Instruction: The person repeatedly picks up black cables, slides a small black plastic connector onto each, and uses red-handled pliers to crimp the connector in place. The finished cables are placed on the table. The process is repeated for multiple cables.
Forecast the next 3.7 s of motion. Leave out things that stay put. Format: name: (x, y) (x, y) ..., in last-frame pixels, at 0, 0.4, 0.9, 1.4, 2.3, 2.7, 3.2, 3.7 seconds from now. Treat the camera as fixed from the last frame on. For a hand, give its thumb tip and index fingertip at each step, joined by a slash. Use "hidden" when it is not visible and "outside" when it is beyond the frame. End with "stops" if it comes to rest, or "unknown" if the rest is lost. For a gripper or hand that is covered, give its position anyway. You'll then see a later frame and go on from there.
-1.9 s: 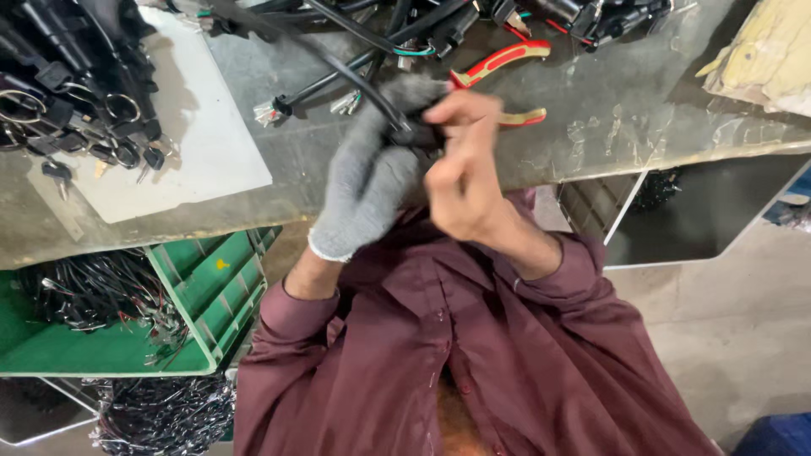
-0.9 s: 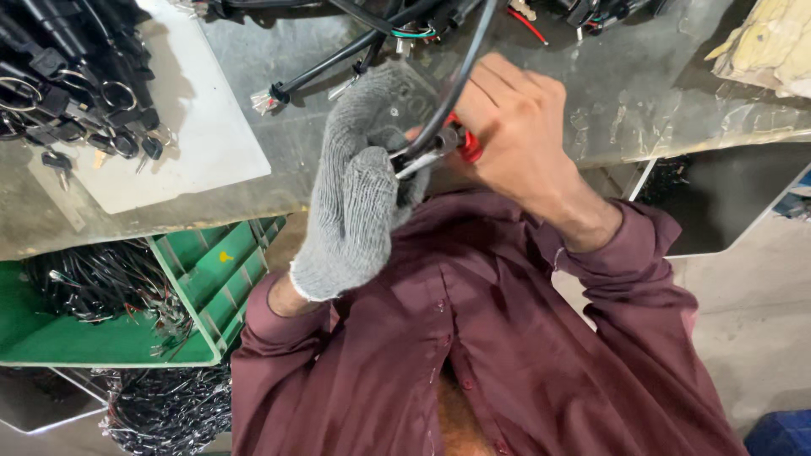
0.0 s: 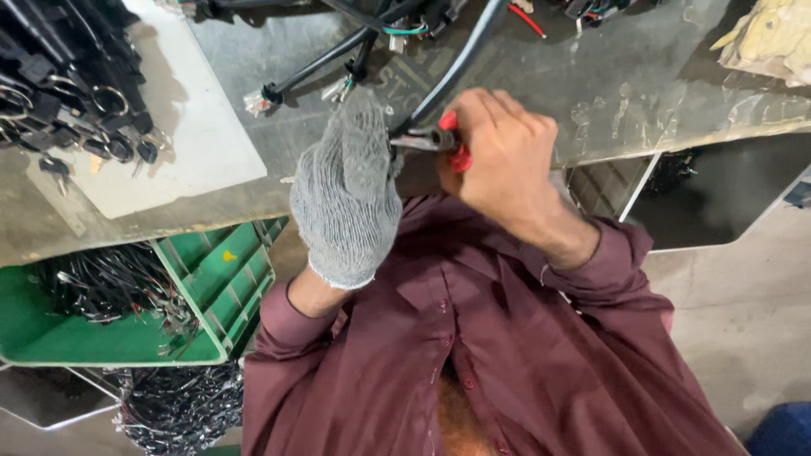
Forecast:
red and yellow handled pliers: (454, 141) (445, 147) (418, 107) (432, 93) stops
black cable with ignition switch: (449, 79) (459, 122) (350, 61) hidden hidden hidden hidden hidden
black cable with ignition switch: hidden hidden hidden hidden (307, 240) (344, 156) (572, 261) (367, 69)
left hand: (384, 169)/(362, 123) (422, 224)/(393, 133) (346, 134)/(271, 70) (345, 114)/(300, 54) (425, 153)/(443, 97) (319, 164)/(331, 133) (534, 278)/(547, 246) (385, 151)/(397, 128)
right hand: (447, 153)/(460, 122) (412, 157)/(434, 120) (400, 120)/(431, 70) (378, 1)/outside (375, 256)/(353, 262) (386, 184)/(394, 170) (739, 311)/outside (412, 147)/(406, 106)

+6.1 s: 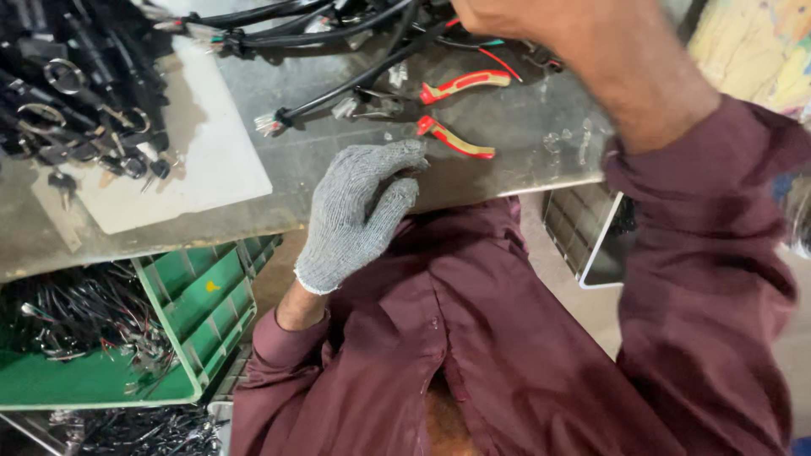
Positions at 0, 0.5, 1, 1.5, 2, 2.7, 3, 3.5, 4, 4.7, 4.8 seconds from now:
black cable with ignition switch: hidden hidden (479, 175) (316, 145) (547, 221) (343, 173) (279, 182) (303, 128) (304, 118) (344, 79) (323, 79)
left hand: (409, 188)/(414, 160) (404, 159)/(383, 109) (422, 158)/(433, 125) (337, 180)/(331, 166) (503, 256)/(504, 231) (391, 168)/(380, 143) (403, 168)/(373, 155) (406, 156)/(393, 119) (413, 180)/(418, 129) (388, 157)/(395, 108) (361, 134)/(366, 92)

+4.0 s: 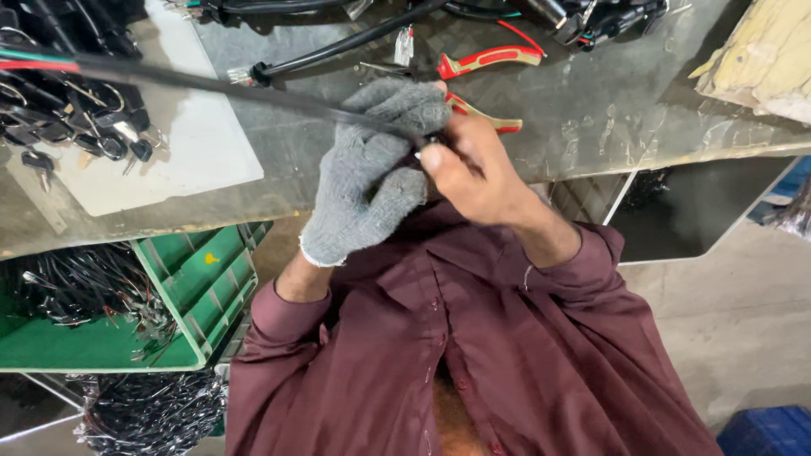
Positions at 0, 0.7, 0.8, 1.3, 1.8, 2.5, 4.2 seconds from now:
red and yellow handled pliers: (450, 80) (450, 80) (450, 80) (517, 128) (455, 141) (443, 147) (428, 96)
black cable with ignition switch: (298, 105) (341, 64) (317, 63) (430, 95) (451, 99) (431, 86) hidden
left hand: (417, 176)/(424, 121) (390, 154)/(400, 97) (360, 128)/(367, 78) (414, 171)/(425, 146) (412, 188)/(377, 96) (382, 172)/(362, 118) (408, 106)/outside
right hand: (434, 155)/(411, 134) (415, 138)/(431, 74) (389, 189)/(414, 98) (466, 152)/(462, 133) (405, 146)/(440, 113) (436, 161)/(447, 128) (434, 20)/outside

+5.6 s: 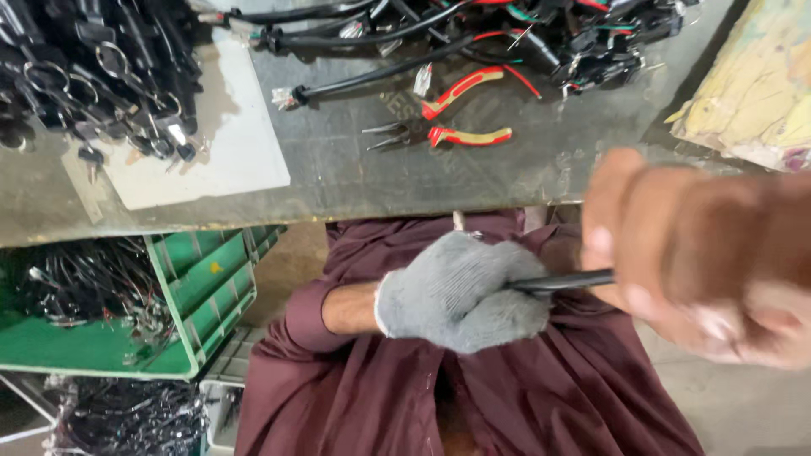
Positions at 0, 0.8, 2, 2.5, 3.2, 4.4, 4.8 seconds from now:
red and yellow handled pliers: (437, 123) (437, 123) (437, 123) (437, 123) (447, 122) (451, 162) (447, 163)
black cable with ignition switch: (570, 280) (338, 142) (318, 148) (329, 170) (370, 102) (438, 103) (450, 98)
left hand: (530, 311)/(537, 284) (391, 126)/(385, 101) (438, 184)/(440, 142) (407, 186)/(414, 184) (376, 168)/(380, 137) (417, 189)/(383, 129) (399, 185)/(386, 134)
right hand: (664, 282)/(691, 308) (428, 144)/(444, 105) (442, 164)/(425, 155) (404, 214)/(388, 201) (434, 148)/(468, 107) (442, 164)/(453, 150) (424, 177)/(446, 148)

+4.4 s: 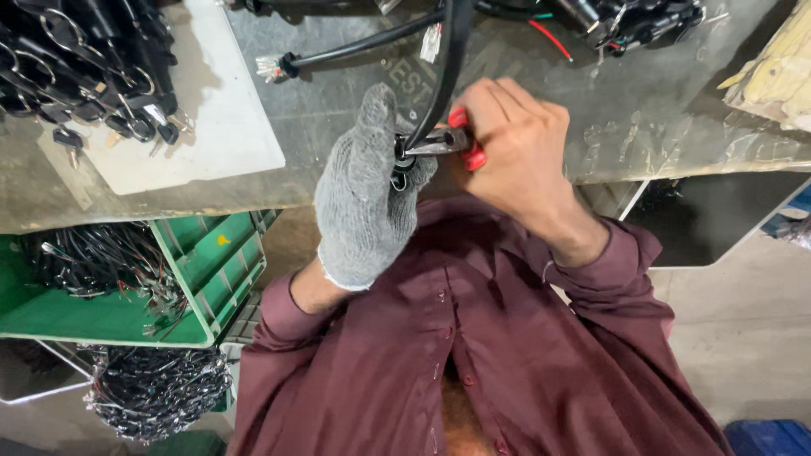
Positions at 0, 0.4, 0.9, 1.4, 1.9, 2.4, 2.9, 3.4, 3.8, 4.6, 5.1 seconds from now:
red and yellow handled pliers: (464, 138) (459, 140) (466, 141) (467, 71) stops
black cable with ignition switch: (450, 70) (464, 62) (483, 92) hidden hidden hidden hidden hidden hidden hidden hidden
black cable with ignition switch: hidden hidden hidden hidden hidden (471, 149) (351, 114) (552, 241) (377, 84) (325, 93) (332, 86)
left hand: (426, 170)/(385, 103) (405, 164)/(389, 108) (428, 202)/(415, 113) outside (432, 123)/(389, 31) (492, 188)/(484, 112) (427, 180)/(420, 164) (510, 256)/(527, 233) (410, 136)/(413, 112) (446, 147)/(433, 84) (439, 156)/(415, 92)
right hand: (454, 139)/(466, 124) (433, 155)/(458, 122) (428, 135)/(450, 115) outside outside (474, 188)/(458, 137) (429, 191)/(455, 143) outside (431, 150)/(433, 69) (458, 151)/(453, 102) (450, 147)/(436, 115)

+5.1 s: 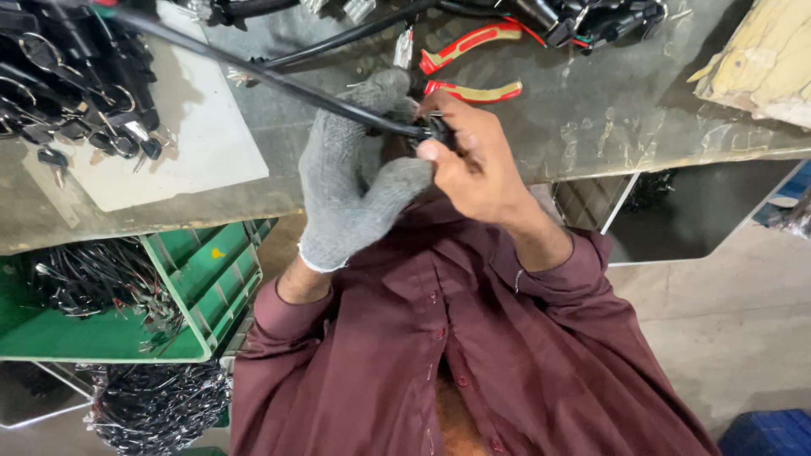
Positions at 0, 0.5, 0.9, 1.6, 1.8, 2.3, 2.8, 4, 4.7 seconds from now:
red and yellow handled pliers: (433, 75) (433, 75) (433, 75) (433, 75) (433, 75) (433, 75) (462, 138) (453, 157) (454, 157)
black cable with ignition switch: (304, 94) (331, 87) (326, 87) (332, 188) (314, 162) (323, 65) (414, 95) (439, 96) (471, 113)
left hand: (412, 157)/(383, 95) (381, 130)/(362, 100) (400, 137)/(378, 99) (421, 220)/(429, 203) (413, 191)/(415, 180) (361, 127)/(363, 95) (387, 175)/(405, 127) (400, 182)/(375, 131) (416, 221)/(413, 132)
right hand: (424, 149)/(410, 119) (416, 163)/(414, 115) (415, 155)/(413, 128) (438, 201)/(388, 180) (417, 201)/(390, 189) (408, 134)/(451, 56) (430, 144)/(442, 121) (444, 161)/(457, 140) (411, 153)/(434, 128)

